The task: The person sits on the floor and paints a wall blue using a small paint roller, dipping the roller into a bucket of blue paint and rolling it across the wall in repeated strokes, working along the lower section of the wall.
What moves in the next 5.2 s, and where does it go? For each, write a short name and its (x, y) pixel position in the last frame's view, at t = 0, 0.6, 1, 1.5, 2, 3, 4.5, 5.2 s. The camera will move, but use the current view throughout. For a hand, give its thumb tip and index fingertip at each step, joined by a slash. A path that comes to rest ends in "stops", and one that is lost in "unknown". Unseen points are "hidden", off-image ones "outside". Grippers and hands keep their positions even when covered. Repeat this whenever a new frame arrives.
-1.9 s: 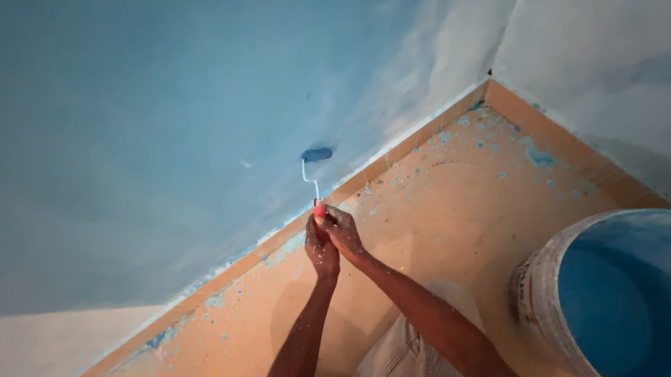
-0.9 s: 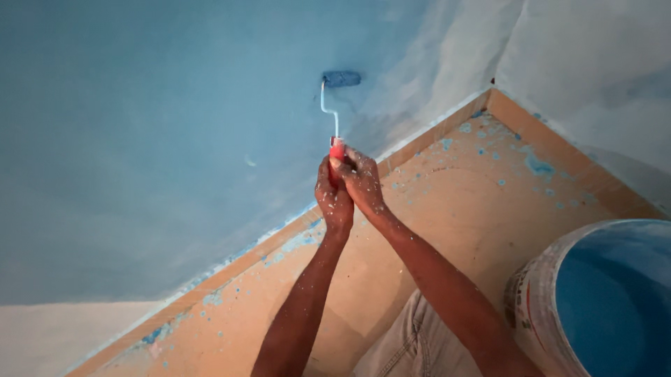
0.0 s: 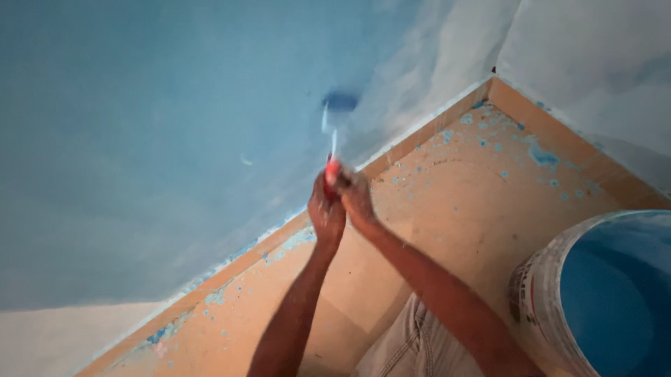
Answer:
small paint roller with red handle: (334, 139) (350, 137) (324, 188) (301, 211) (336, 181) (309, 212) (311, 207) (310, 203)
left hand: (334, 185)/(329, 170) (343, 181)/(340, 169) (329, 222)/(320, 207) (303, 242)/(296, 232) (326, 217)/(322, 208) (304, 238)/(298, 226) (305, 245)/(299, 238) (306, 240)/(298, 230)
right hand: (329, 174)/(329, 174) (341, 177)/(339, 173) (320, 214)/(319, 215) (296, 236)/(294, 237) (327, 211)/(322, 211) (302, 231)/(299, 235) (303, 234)/(299, 231) (301, 230)/(300, 225)

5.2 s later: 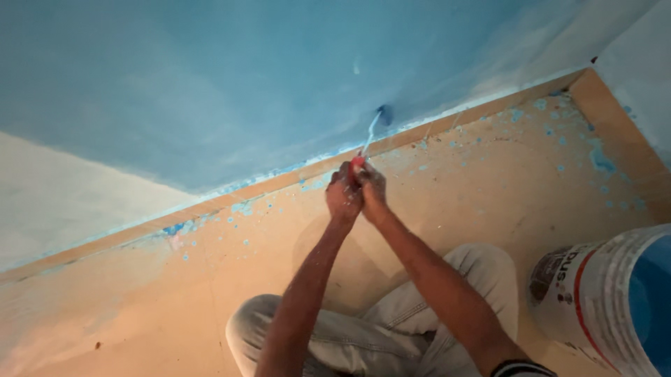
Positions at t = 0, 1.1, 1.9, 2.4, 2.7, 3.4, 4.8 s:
small paint roller with red handle: (369, 141) (325, 156) (364, 135) (355, 126) (367, 149) (353, 156) (378, 120)
left hand: (355, 176)/(349, 165) (314, 199)/(305, 177) (350, 176)/(347, 160) (358, 162)/(358, 149) (378, 176)/(381, 170) (366, 183)/(359, 171) (368, 161)/(366, 153)
right hand: (351, 166)/(348, 161) (308, 180)/(306, 179) (346, 162)/(346, 160) (353, 157)/(356, 148) (362, 171)/(368, 167) (348, 176)/(350, 172) (363, 152)/(361, 148)

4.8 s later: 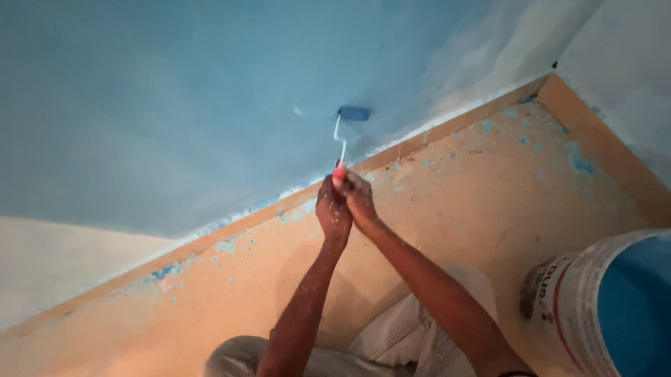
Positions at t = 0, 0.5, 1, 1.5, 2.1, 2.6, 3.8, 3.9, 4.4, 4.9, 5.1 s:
small paint roller with red handle: (344, 147) (344, 155) (346, 168) (361, 159) (358, 162) (349, 150) (270, 194) (275, 193) (263, 192) (307, 180) (266, 191)
left hand: (339, 188)/(338, 180) (348, 189)/(343, 181) (356, 199)/(351, 189) (377, 188)/(376, 182) (377, 186)/(376, 178) (373, 172)/(374, 163) (293, 204)/(297, 190) (295, 204)/(299, 189) (285, 202)/(290, 188) (325, 199)/(331, 187) (290, 202)/(295, 189)
right hand: (333, 180)/(332, 176) (336, 185)/(337, 181) (343, 193)/(347, 192) (364, 185)/(368, 180) (364, 187)/(368, 178) (366, 177)/(371, 164) (307, 206)/(301, 194) (312, 205)/(309, 195) (297, 204)/(291, 193) (327, 198)/(329, 188) (287, 204)/(284, 195)

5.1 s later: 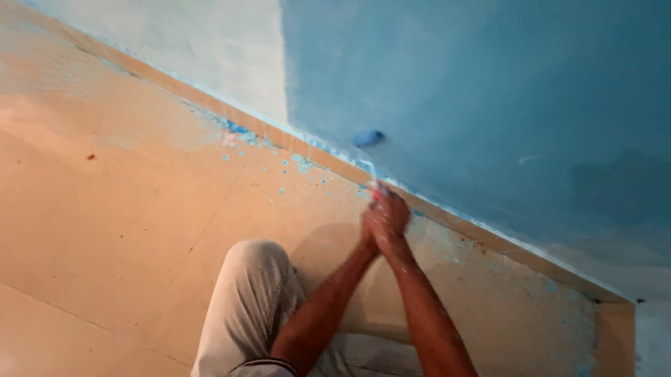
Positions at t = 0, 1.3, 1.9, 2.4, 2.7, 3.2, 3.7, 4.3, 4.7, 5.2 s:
small paint roller with red handle: (372, 169) (382, 157) (375, 142) (384, 156) (395, 67) (396, 64) (394, 82) (317, 106) (335, 67) (340, 64)
left hand: (383, 196)/(394, 191) (388, 190)/(396, 186) (375, 180)/(378, 174) (385, 186)/(386, 182) (383, 130)/(387, 129) (383, 126)/(389, 122) (383, 136)/(391, 134) (308, 147)/(311, 141) (323, 118)/(326, 113) (329, 112)/(331, 109)
right hand: (374, 192)/(377, 184) (381, 181)/(387, 178) (364, 171)/(371, 175) (372, 178)/(379, 188) (374, 122)/(381, 124) (373, 117)/(379, 121) (375, 127)/(385, 133) (300, 141)/(307, 142) (313, 111)/(323, 105) (318, 108)/(327, 107)

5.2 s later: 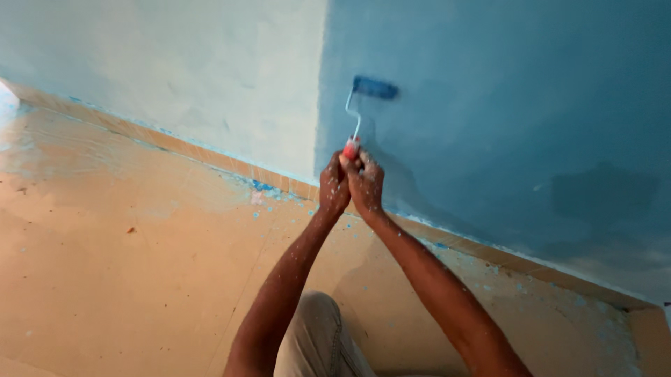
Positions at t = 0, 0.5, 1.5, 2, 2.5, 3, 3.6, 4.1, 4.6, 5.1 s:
small paint roller with red handle: (359, 121) (378, 42) (416, 5) (396, 80) outside (355, 111) outside (357, 127) outside (334, 138)
left hand: (354, 163)/(354, 160) (369, 108)/(371, 103) (395, 82)/(398, 75) (383, 128)/(385, 126) outside (351, 148)/(352, 148) outside (353, 163)/(357, 159) (350, 51)/(353, 47) (329, 173)/(332, 168)
right hand: (342, 161)/(349, 159) (357, 101)/(365, 108) (386, 71)/(393, 85) (373, 123)/(380, 131) outside (337, 143)/(343, 145) outside (343, 160)/(352, 164) (343, 39)/(358, 56) (319, 169)/(328, 175)

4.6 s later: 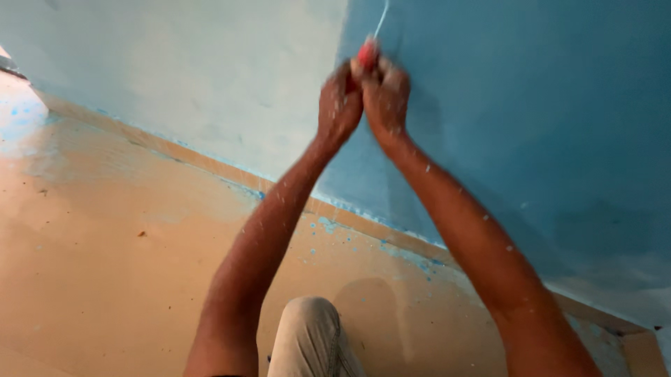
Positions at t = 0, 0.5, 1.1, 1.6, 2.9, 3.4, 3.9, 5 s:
small paint roller with red handle: (381, 23) (340, 157) (349, 129) (337, 173) outside outside outside outside
left hand: (358, 79)/(361, 76) (333, 188)/(337, 184) (339, 170)/(344, 166) (325, 202)/(327, 200) (462, 42)/(465, 43) (466, 39)/(469, 40) (471, 33)/(468, 41) (491, 56)/(485, 60)
right hand: (353, 69)/(365, 84) (325, 185)/(333, 191) (331, 163)/(337, 167) (320, 195)/(323, 201) (457, 27)/(455, 38) (464, 26)/(459, 38) (466, 22)/(463, 38) (482, 49)/(480, 65)

